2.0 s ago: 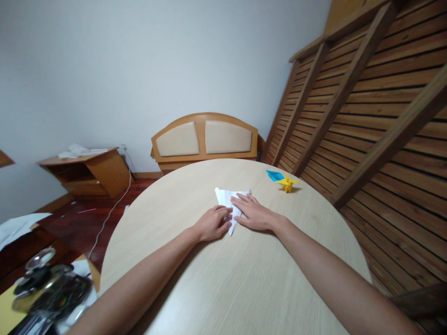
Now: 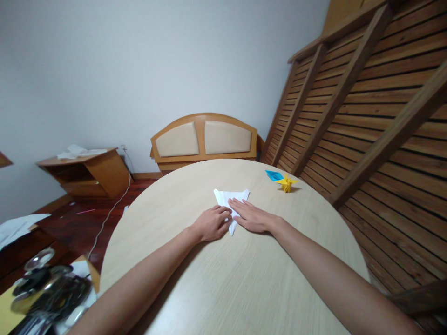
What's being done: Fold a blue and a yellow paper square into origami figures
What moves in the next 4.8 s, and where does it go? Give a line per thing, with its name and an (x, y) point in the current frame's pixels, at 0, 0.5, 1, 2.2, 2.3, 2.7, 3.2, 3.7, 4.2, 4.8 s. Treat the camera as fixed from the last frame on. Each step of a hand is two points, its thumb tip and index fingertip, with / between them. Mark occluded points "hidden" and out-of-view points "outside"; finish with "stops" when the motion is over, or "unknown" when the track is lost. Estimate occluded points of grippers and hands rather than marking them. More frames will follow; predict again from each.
white folded paper: (230, 206) (231, 205) (230, 205) (232, 214) (232, 215) (220, 210) stops
left hand: (232, 223)/(233, 222) (230, 224)/(236, 219) (229, 224)/(238, 219) (232, 234)/(239, 232) (233, 234)/(239, 232) (227, 221)/(230, 220) (226, 222)/(226, 220) stops
right hand: (233, 217)/(227, 203) (230, 227)/(227, 203) (229, 227)/(230, 200) (240, 212)/(232, 207) (238, 214)/(230, 208) (237, 217)/(230, 211) (236, 219)/(229, 219) (237, 216)/(233, 217) (240, 212)/(245, 215) (239, 215)/(240, 215)

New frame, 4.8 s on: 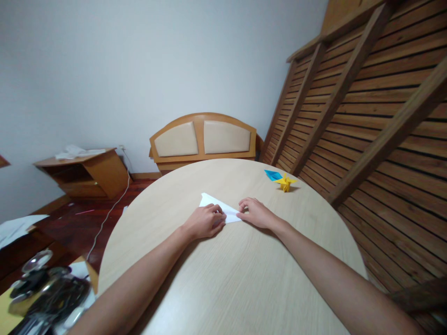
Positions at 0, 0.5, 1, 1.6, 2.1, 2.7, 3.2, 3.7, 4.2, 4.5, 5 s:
left hand: (224, 224)/(226, 222) (224, 223)/(224, 223) (224, 224)/(228, 223) (224, 224)/(227, 224) (223, 229)/(228, 228) (223, 222)/(230, 221) (221, 221)/(228, 219) (223, 221)/(227, 219) (221, 218)/(227, 217) (222, 215)/(223, 216) (223, 213)/(221, 214)
right hand: (238, 215)/(239, 215) (238, 215)/(237, 215) (238, 220)/(238, 221) (239, 223)/(237, 225) (240, 222)/(237, 224) (237, 222)/(239, 221) (240, 223)/(233, 219) (240, 216)/(239, 218) (237, 219)/(233, 215) stops

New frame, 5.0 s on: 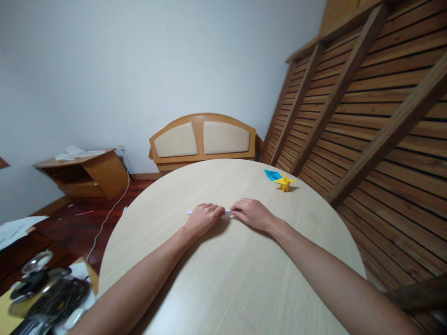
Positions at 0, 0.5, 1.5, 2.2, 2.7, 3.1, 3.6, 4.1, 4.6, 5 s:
left hand: (223, 213)/(221, 214) (216, 205)/(209, 209) (225, 217)/(230, 210) (222, 216)/(226, 215) (222, 216)/(227, 213) (232, 227)/(227, 215) (230, 225)/(225, 217) (225, 218)/(225, 217) (227, 222)/(223, 216) (230, 228)/(224, 215)
right hand: (232, 213)/(230, 214) (238, 212)/(235, 215) (237, 214)/(235, 217) (240, 219)/(236, 218) stops

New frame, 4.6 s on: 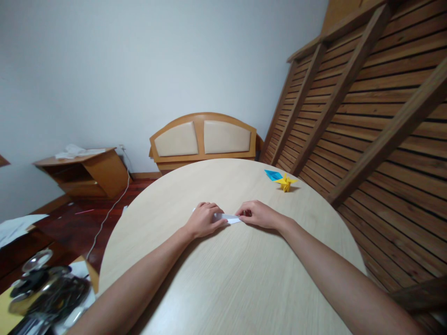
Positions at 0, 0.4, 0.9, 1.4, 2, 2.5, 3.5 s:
left hand: (228, 222)/(224, 216) (231, 228)/(225, 215) (230, 221)/(226, 216) (226, 219)/(225, 218) (218, 224)/(223, 227) (221, 220)/(227, 222) (228, 225)/(230, 219)

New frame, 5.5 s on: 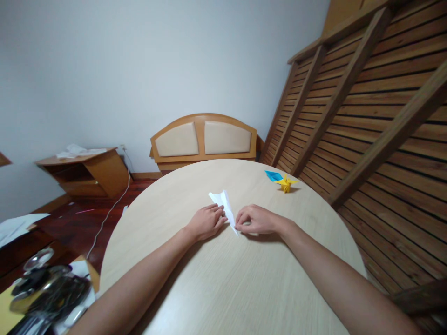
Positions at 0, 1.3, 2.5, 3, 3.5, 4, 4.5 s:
white folded paper: (224, 207) (237, 219) (238, 216) (237, 213) (239, 210) (241, 208) (242, 207)
left hand: (227, 219)/(225, 219) (223, 226)/(226, 226) (215, 222)/(221, 221) (212, 215)/(220, 213) (218, 212)/(224, 209) (221, 211)/(224, 210) (219, 213)/(228, 207)
right hand: (238, 229)/(237, 233) (240, 223)/(232, 217) (240, 219)/(236, 214) (240, 220)/(234, 211) (242, 215)/(235, 211) (241, 210)/(235, 210) (239, 207)/(236, 207)

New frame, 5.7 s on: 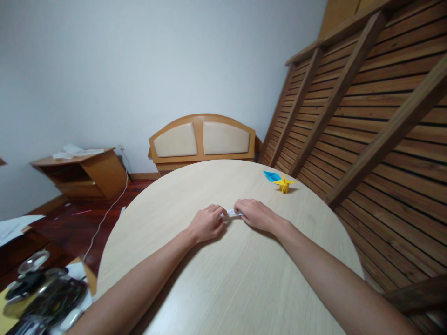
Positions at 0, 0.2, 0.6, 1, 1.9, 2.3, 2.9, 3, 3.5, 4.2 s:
left hand: (220, 221)/(226, 218) (223, 217)/(224, 217) (221, 215)/(225, 215) (225, 216)/(223, 219) (225, 218)/(224, 220) (226, 217)/(226, 218) (224, 214)/(224, 217) (222, 213)/(223, 215) (219, 213)/(221, 214) (217, 212)/(219, 214)
right hand: (242, 213)/(237, 215) (239, 216)/(236, 215) (233, 215)/(231, 212) (229, 217)/(233, 217) (230, 218)/(234, 219) (229, 218)/(234, 218) (231, 216)/(234, 216) (233, 214)/(235, 214) (237, 211)/(237, 211) (239, 208)/(237, 209)

